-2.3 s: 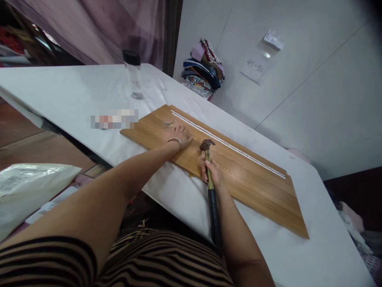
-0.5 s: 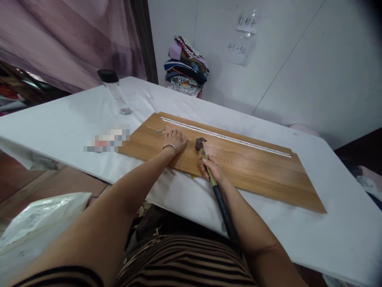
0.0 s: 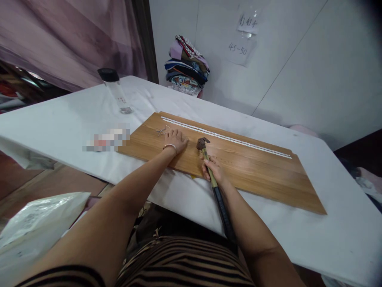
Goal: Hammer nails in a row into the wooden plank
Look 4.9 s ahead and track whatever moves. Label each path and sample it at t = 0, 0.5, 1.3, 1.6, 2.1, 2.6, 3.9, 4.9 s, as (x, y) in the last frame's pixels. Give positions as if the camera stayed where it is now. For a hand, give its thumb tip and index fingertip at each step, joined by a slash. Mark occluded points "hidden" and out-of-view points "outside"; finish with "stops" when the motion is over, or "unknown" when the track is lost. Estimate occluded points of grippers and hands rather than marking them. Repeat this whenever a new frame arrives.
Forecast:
claw hammer with black grip: (215, 187) (216, 188) (216, 187) (216, 187) (215, 187) (215, 187) (182, 179) (167, 174)
left hand: (187, 139)/(183, 135) (187, 139)/(184, 136) (187, 140)/(183, 137) (187, 140)/(183, 137) (187, 140)/(183, 137) (187, 140)/(183, 136) (193, 144)/(195, 151) (194, 146)/(195, 154)
right hand: (203, 160)/(201, 159) (203, 160)/(201, 160) (203, 161)/(201, 161) (203, 161)/(201, 161) (203, 160)/(201, 160) (202, 160)/(201, 160) (185, 166)/(183, 162) (247, 169)/(250, 164)

